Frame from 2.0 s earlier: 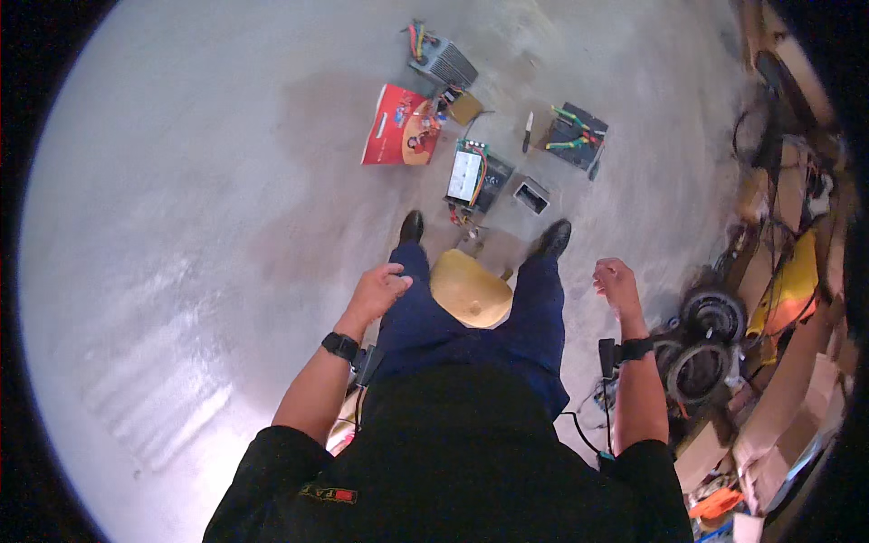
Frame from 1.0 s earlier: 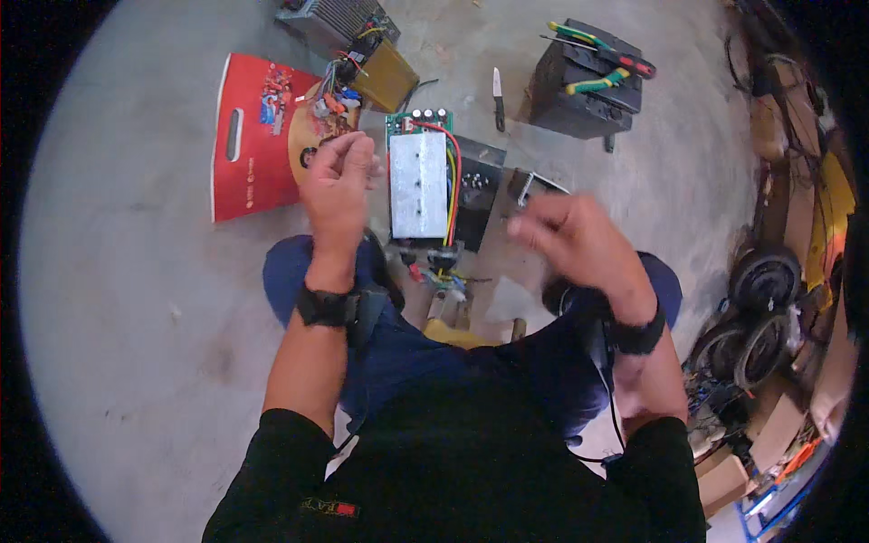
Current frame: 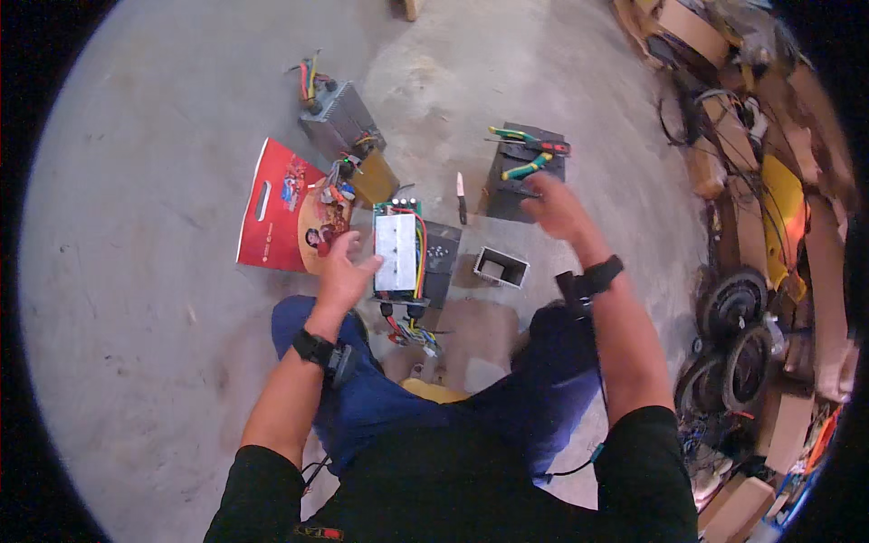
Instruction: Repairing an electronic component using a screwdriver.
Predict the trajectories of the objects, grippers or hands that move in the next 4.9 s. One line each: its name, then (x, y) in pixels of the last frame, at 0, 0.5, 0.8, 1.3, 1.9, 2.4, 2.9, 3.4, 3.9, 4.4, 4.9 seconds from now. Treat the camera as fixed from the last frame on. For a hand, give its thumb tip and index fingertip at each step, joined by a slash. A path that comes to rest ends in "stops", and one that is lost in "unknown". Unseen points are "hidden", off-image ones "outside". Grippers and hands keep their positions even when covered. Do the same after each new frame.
green circuit board with silver heat sink and colored wires: (398, 254) (404, 241) (412, 246) (409, 246) (412, 238) (362, 229) (402, 222) stops
screwdriver with black and red handle: (540, 144) (544, 143) (548, 147) (580, 158) (528, 206) (491, 203) (492, 193) (465, 185) (466, 189) (469, 188) (473, 183)
left hand: (380, 259)/(357, 233) (418, 272)/(375, 239) (427, 282)/(383, 241) (432, 264)/(381, 232) (428, 261)/(387, 227) (361, 240)/(357, 199) (408, 241)/(390, 195) (413, 243)/(380, 191) (418, 249)/(374, 189) stops
right hand: (526, 202)/(526, 184) (576, 164)/(564, 138) (577, 166)/(569, 152) (602, 198)/(601, 181) (576, 229)/(562, 220) (557, 212)/(537, 191) (567, 220)/(555, 201) (529, 227)/(536, 200) (524, 225)/(532, 203) (528, 220)/(534, 202) (522, 218)/(535, 184)

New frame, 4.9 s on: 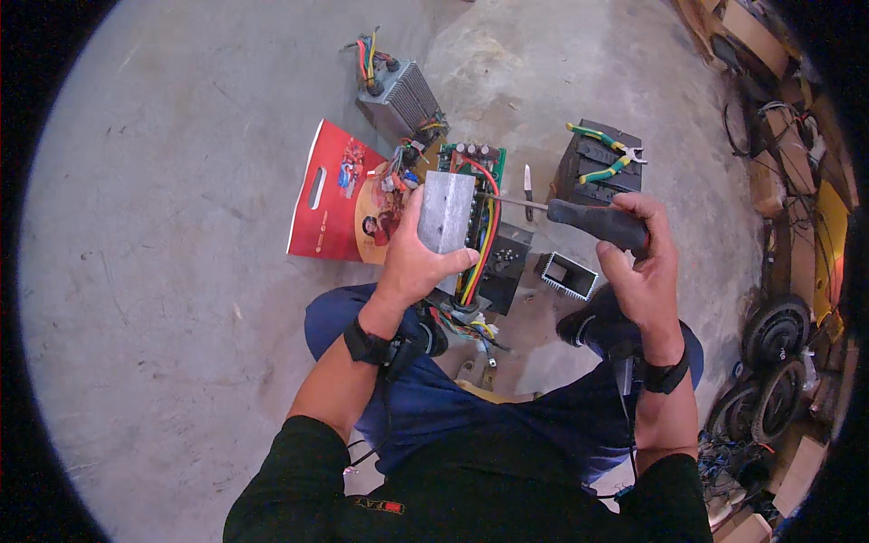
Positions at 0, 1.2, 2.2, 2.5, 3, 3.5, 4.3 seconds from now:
green circuit board with silver heat sink and colored wires: (459, 227) (471, 243) stops
left hand: (476, 255)/(426, 184) (480, 265)/(448, 202) stops

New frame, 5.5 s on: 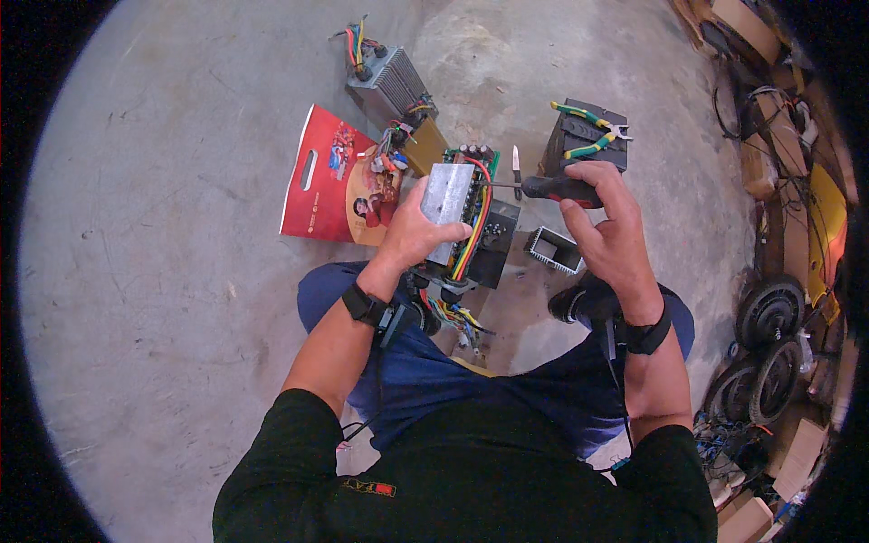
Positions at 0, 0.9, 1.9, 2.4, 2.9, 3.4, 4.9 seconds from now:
right hand: (570, 202)/(572, 172) (563, 200)/(580, 161) (576, 209)/(576, 162) (561, 206)/(574, 160) (566, 204)/(577, 154) stops

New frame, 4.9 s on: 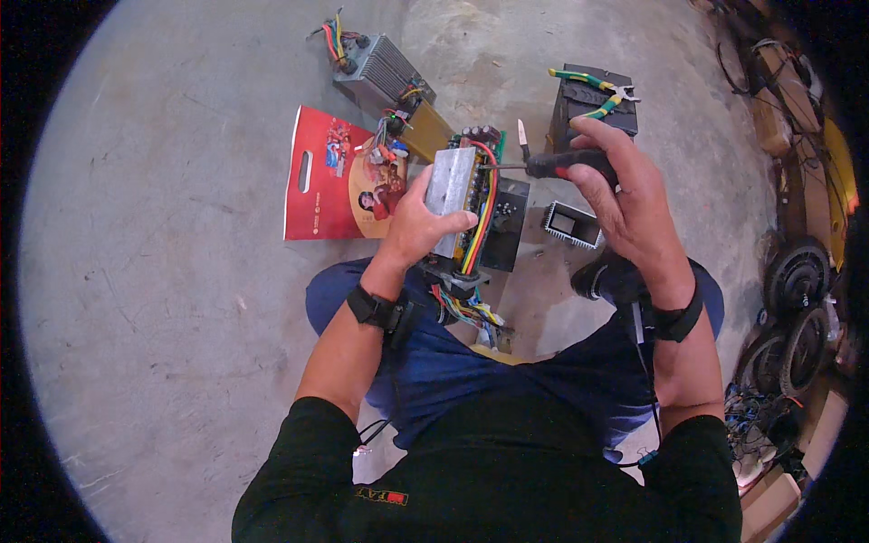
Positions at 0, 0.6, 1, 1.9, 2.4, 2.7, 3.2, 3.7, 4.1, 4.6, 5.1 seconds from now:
screwdriver with black and red handle: (539, 166) (541, 168) (542, 167) (540, 169) (541, 169) (540, 171) (568, 163) (584, 159) (576, 154) stops
left hand: (473, 218)/(448, 165) (472, 218)/(448, 163) (473, 220)/(450, 166) (473, 218)/(449, 164) (472, 217)/(447, 163) (470, 217)/(446, 164) (461, 214)/(446, 160) (436, 212)/(444, 157) (445, 216)/(439, 151) (459, 217)/(436, 147) (461, 219)/(428, 151)
right hand: (582, 182)/(578, 125) (573, 189)/(580, 132) (575, 187)/(580, 128) (584, 189)/(578, 152) (585, 186)/(583, 155) (583, 188)/(583, 156) (618, 182)/(626, 151) (641, 198)/(653, 159) (631, 196)/(645, 154) (642, 181)/(647, 144) (634, 171)/(638, 141)

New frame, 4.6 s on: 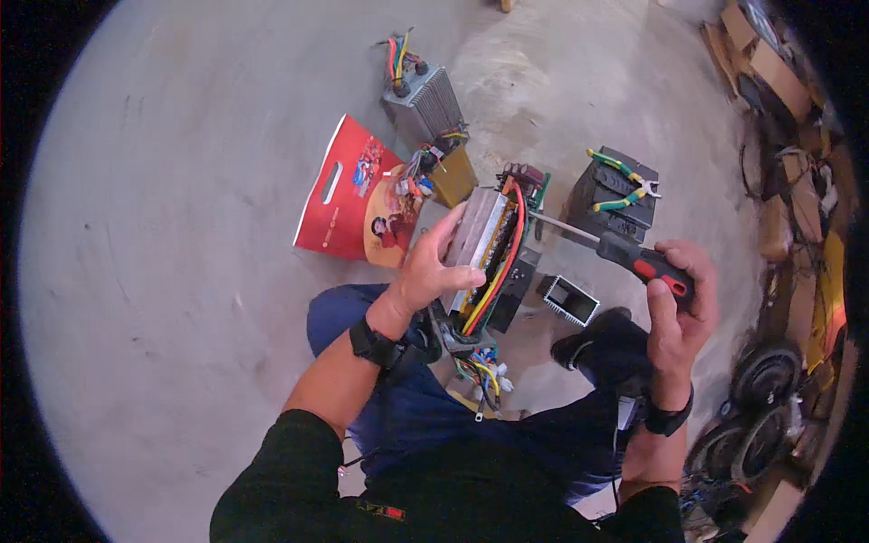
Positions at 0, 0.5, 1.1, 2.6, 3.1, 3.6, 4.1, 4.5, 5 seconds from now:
left hand: (482, 276)/(472, 200) (483, 279)/(463, 201) (481, 272)/(464, 199) (488, 294)/(472, 209) (487, 289)/(472, 205) (483, 271)/(467, 200) stops
right hand: (654, 284)/(668, 255) (648, 272)/(659, 247) (653, 266)/(661, 241) (673, 254)/(680, 233) (671, 253)/(676, 235) (669, 256)/(673, 236) (663, 261)/(673, 241) (645, 271)/(665, 250) (652, 266)/(666, 245)

